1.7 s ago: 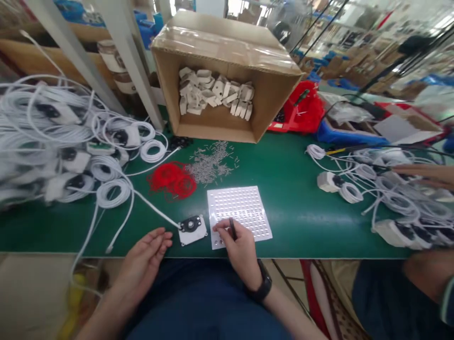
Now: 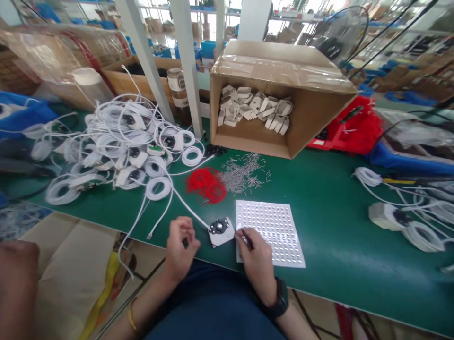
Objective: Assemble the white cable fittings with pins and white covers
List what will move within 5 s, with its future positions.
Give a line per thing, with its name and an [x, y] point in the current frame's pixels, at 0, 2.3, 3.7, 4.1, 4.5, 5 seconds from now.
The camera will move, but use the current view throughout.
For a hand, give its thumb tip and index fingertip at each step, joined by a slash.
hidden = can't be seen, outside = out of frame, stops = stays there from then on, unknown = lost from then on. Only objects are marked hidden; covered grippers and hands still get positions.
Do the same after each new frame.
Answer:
white cable fitting with black centre: [221, 231] [380, 208] hidden [377, 205] stops
white cable fitting with green circuit board: hidden hidden hidden hidden [159, 84] outside
black tweezers: [246, 239] [389, 209] hidden hidden hidden [227, 160]
right hand: [241, 237]/[238, 239] [366, 216]/[394, 208] unknown

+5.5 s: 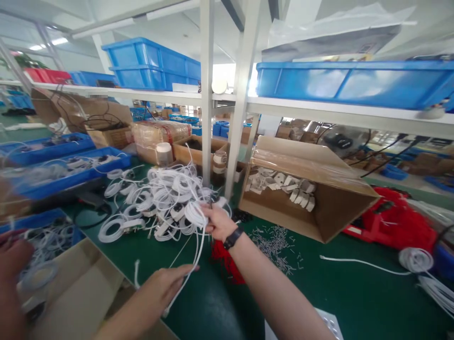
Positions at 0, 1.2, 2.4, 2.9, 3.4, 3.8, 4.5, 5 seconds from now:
white cable fitting with green circuit board: [196, 215] [191, 264] [231, 298] [229, 315] [231, 322] [234, 320] [246, 313] [247, 313]
black tweezers: [211, 205] [193, 265] outside [249, 303] [260, 304] hidden hidden [282, 325]
left hand: [186, 278]/[198, 268] [206, 213]/[207, 219] [217, 304]/[214, 254] [231, 326]/[227, 288] outside/[237, 302] outside/[237, 298] [243, 337]/[242, 285] [251, 336]/[248, 290]
right hand: [194, 202]/[197, 208] [194, 267]/[182, 251] [241, 291]/[227, 305] [233, 310]/[237, 300] [257, 302]/[252, 298] [268, 269]/[267, 269] [233, 213]/[232, 215] [262, 320]/[258, 317]

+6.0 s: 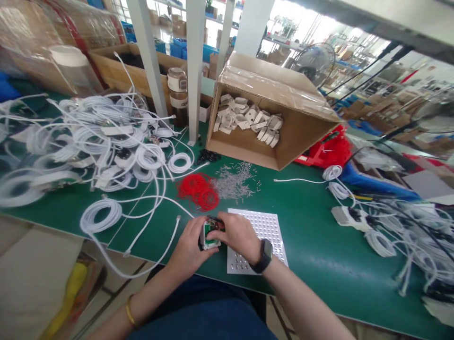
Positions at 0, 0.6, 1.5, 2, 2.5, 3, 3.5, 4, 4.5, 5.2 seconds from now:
white cable fitting with green circuit board: [211, 234] [213, 234] [213, 234] [214, 233] [224, 225] [219, 219] [220, 235] [224, 235] [222, 227] [216, 231]
black tweezers: [215, 220] [241, 171] [250, 170] [249, 177] [272, 175] [324, 214] [341, 239] [306, 223] [285, 248] [228, 220]
left hand: [214, 245]/[210, 220] [212, 246]/[216, 235] [212, 246]/[206, 213] [217, 247]/[214, 218] [228, 242]/[229, 210] [223, 230]/[218, 207] [225, 244]/[217, 219] [225, 246]/[219, 214] [224, 240]/[223, 215] [222, 248]/[218, 217]
right hand: [208, 231]/[218, 229] [225, 177]/[227, 180] [237, 176]/[239, 178] [242, 183]/[243, 184] [256, 178]/[258, 182] [306, 214]/[306, 221] [329, 243]/[327, 241] [309, 231]/[308, 233] [281, 251]/[279, 255] [223, 223]/[221, 225]

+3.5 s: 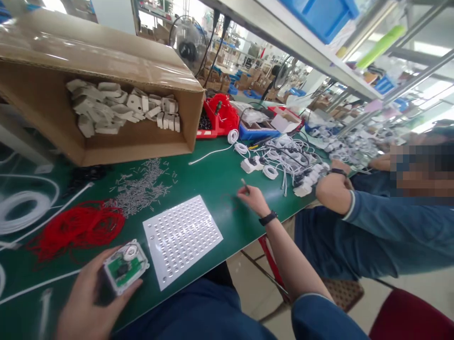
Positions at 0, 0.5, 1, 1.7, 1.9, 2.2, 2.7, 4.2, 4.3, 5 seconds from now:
white cable fitting with green circuit board: [126, 266] [134, 261] [120, 258] [104, 274] [102, 278] [100, 283] [104, 279] [74, 311] outside [85, 290]
black tweezers: [245, 186] [223, 188] [162, 247] [106, 254] [104, 256] [112, 231] [89, 250] [96, 250] [103, 244] [128, 254]
left hand: [135, 272]/[118, 249] [138, 272]/[119, 242] [128, 271]/[117, 244] [120, 286]/[101, 255] [118, 291]/[100, 257] [117, 299]/[96, 267] [119, 299]/[81, 265] [75, 316]/[55, 275] outside unknown
right hand: [240, 194]/[239, 193] [226, 193]/[226, 195] [158, 253]/[157, 260] [100, 262]/[99, 265] [97, 263]/[97, 268] [103, 248]/[107, 251] [83, 263]/[81, 266] [98, 259]/[95, 270] [94, 265]/[101, 271] unknown

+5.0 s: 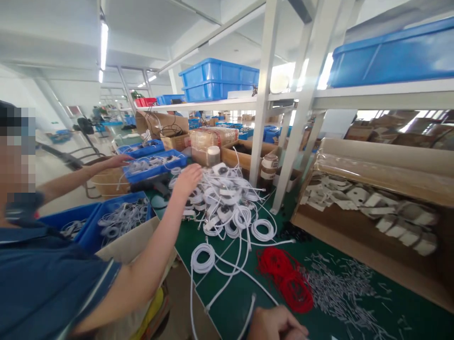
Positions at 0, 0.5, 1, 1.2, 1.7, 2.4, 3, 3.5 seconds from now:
left hand: [232, 195]/[237, 192] outside/[304, 318] outside/[310, 332] outside/[311, 332] outside/[311, 331] outside/[313, 335] outside/[309, 331] outside/[310, 333]

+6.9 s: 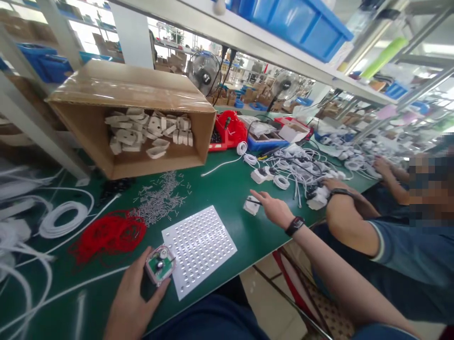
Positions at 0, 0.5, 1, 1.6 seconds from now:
white cable fitting with green circuit board: [160, 264] [157, 265] [158, 260] [142, 267]
white square plastic cover: [252, 205] [206, 227] [168, 252] [150, 260]
left hand: [164, 275]/[149, 250] [168, 275]/[149, 249] [165, 270]/[155, 247] [153, 278]/[129, 249]
right hand: [266, 206]/[250, 194] [208, 216]/[195, 221] [166, 252]/[158, 241] unknown

